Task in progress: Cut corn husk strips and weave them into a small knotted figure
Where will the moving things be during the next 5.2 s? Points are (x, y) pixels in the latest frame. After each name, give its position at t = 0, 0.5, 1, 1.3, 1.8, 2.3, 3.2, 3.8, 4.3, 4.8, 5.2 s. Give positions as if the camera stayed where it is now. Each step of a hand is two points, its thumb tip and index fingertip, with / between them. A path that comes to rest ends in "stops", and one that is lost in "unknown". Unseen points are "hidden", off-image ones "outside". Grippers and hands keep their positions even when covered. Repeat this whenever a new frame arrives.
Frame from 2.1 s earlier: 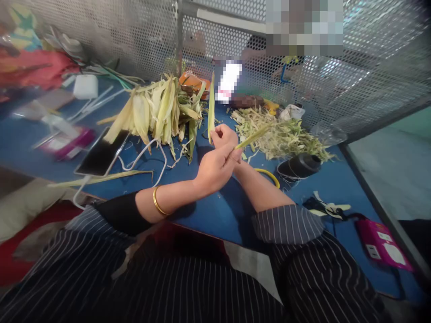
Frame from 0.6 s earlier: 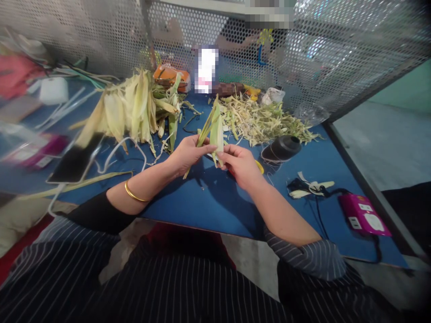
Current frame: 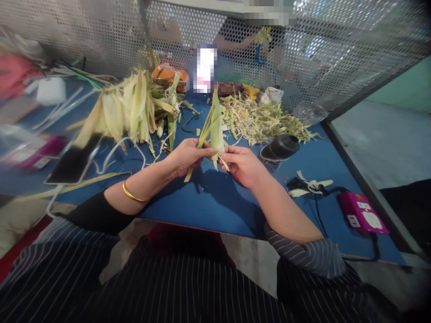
bundle of narrow corn husk strips: (201, 143) (200, 139) (205, 145) (204, 144) (207, 149) (201, 143) (202, 146) (194, 139) (179, 121) (179, 121) (173, 119)
wide pale green corn husk leaf: (217, 130) (226, 129) (235, 145) (238, 151) (224, 161) (234, 155) (246, 165) (270, 136) hidden hidden hidden
left hand: (219, 152)/(208, 152) (216, 146)/(208, 148) (221, 156)/(213, 156) (221, 154)/(214, 155) (223, 154)/(217, 158) (220, 153)/(209, 152) (219, 153)/(213, 157) (213, 140)/(211, 145) (196, 116)/(196, 121) (197, 123)/(191, 131) (190, 120)/(184, 126)
right hand: (219, 155)/(220, 157) (233, 147)/(233, 150) (229, 146)/(230, 150) (233, 146)/(234, 149) (218, 160)/(213, 158) (231, 155)/(230, 156) (235, 145)/(238, 151) (284, 113)/(282, 124) (194, 145)/(196, 157) (233, 162)/(229, 162) (246, 172)/(238, 155)

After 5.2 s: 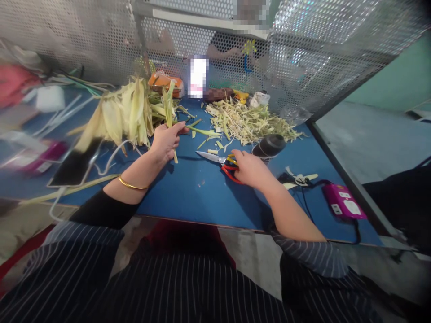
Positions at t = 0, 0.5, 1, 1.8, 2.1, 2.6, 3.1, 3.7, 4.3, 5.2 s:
bundle of narrow corn husk strips: (170, 123) (164, 124) (173, 128) (171, 127) (174, 127) (185, 133) (187, 139) (190, 143) (189, 140) (213, 153)
scissors with red and yellow handles: (224, 162) (233, 156) (231, 156) (229, 159) (213, 168) stops
left hand: (186, 123)/(181, 128) (181, 118)/(177, 124) (192, 125)/(188, 130) (187, 123)/(184, 128) (189, 124)/(185, 132) (203, 131)/(198, 139) (190, 123)/(202, 129) (189, 115)/(193, 134) (194, 118)/(197, 136) (221, 151)/(211, 165)
right hand: (240, 170)/(231, 155) (234, 161)/(230, 158) (227, 157)/(226, 157) (223, 164)/(228, 161) (214, 173)/(220, 168) (216, 151)/(213, 154) (210, 157)/(206, 162) (200, 163)/(199, 168) (194, 168)/(198, 179) (231, 143)/(230, 146)

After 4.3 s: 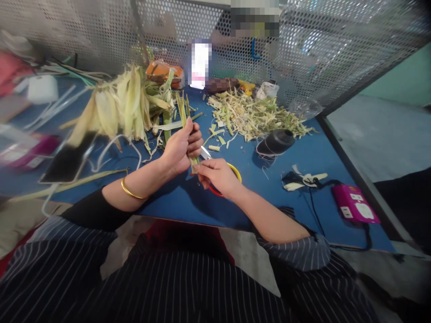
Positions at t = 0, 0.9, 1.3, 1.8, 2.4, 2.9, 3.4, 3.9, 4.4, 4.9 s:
bundle of narrow corn husk strips: (187, 135) (213, 150) (205, 155) (202, 153) (193, 161) (192, 169) stops
black spool of white thread: (275, 144) (275, 144) (275, 144) (275, 144) (275, 144) (293, 158) (293, 148) (295, 151) (300, 147) (297, 151)
left hand: (193, 110)/(196, 131) (222, 148)/(211, 162) (224, 152)/(223, 156) (220, 148)/(217, 155) (214, 146)/(212, 151) (219, 155)/(215, 162) stops
right hand: (192, 166)/(197, 178) (233, 138)/(233, 142) (225, 145)/(225, 148) (239, 145)/(236, 147) (288, 159)/(281, 166) (287, 160)/(281, 165) (302, 126)/(296, 132) (316, 135)/(309, 137) (280, 154)/(277, 154) (289, 156)/(285, 157)

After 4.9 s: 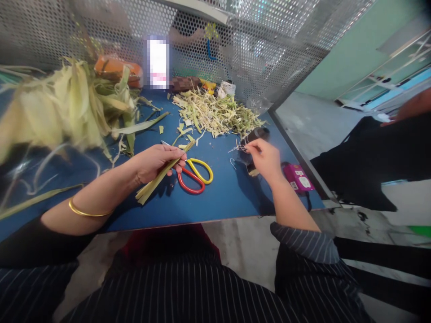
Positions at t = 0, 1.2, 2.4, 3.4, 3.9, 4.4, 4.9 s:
black spool of white thread: (255, 142) (254, 143) (245, 153) (224, 160) (225, 161) (226, 160) (243, 153)
left hand: (186, 154)/(185, 161) (186, 154)/(186, 160) (188, 155)/(186, 160) (187, 154)/(185, 159) (192, 160)/(190, 166) (190, 159)/(189, 165) (188, 158)/(188, 163)
right hand: (248, 147)/(246, 149) (255, 151)/(254, 151) (288, 113)/(282, 121) (235, 184)/(234, 187) (232, 171)/(228, 172) (231, 141)/(235, 147) (254, 94)/(254, 104)

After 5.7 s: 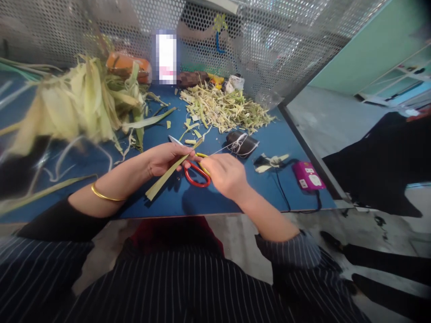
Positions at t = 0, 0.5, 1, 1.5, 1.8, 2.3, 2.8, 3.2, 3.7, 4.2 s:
bundle of narrow corn husk strips: (173, 169) (172, 177) (171, 170) (167, 165) (166, 164) (168, 164) (167, 163) (164, 153) (165, 151) (160, 151)
scissors with red and yellow handles: (193, 161) (193, 161) (193, 161) (199, 167) (228, 188) (237, 183) (231, 175) (222, 183) stops
black spool of white thread: (241, 144) (227, 159) (232, 148) (229, 152) (229, 152) (229, 152) (229, 152) (229, 152) (248, 128) (256, 137)
left hand: (193, 152)/(194, 157) (198, 162)/(198, 168) (195, 153)/(192, 158) (190, 147)/(187, 150) (191, 145)/(186, 149) (190, 146)/(188, 151) (190, 146)/(187, 152) (184, 138)/(182, 144) (184, 136)/(182, 143) (181, 132)/(180, 139)
right hand: (206, 167)/(201, 164) (185, 192)/(180, 188) (229, 160)/(225, 152) (215, 178)/(208, 169) (231, 200)/(226, 184) (243, 182)/(234, 187) (229, 177)/(228, 180) (227, 191)/(229, 181) (234, 136)/(247, 125) (251, 137)/(278, 114)

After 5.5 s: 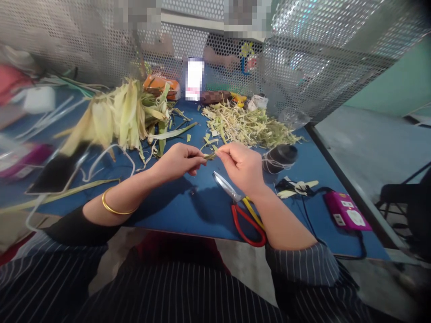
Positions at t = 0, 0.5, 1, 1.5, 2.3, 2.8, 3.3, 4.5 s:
left hand: (206, 161)/(206, 168) (202, 151)/(202, 159) (201, 153)/(200, 162) (200, 169)/(200, 174) (203, 153)/(205, 155) (203, 156)/(206, 157) (208, 174)/(210, 179) (200, 166)/(203, 173)
right hand: (221, 152)/(218, 158) (211, 160)/(211, 166) (207, 169)/(207, 176) (206, 166)/(207, 174) (215, 152)/(214, 158) (208, 167)/(206, 175) (216, 155)/(213, 161) (210, 161)/(207, 169)

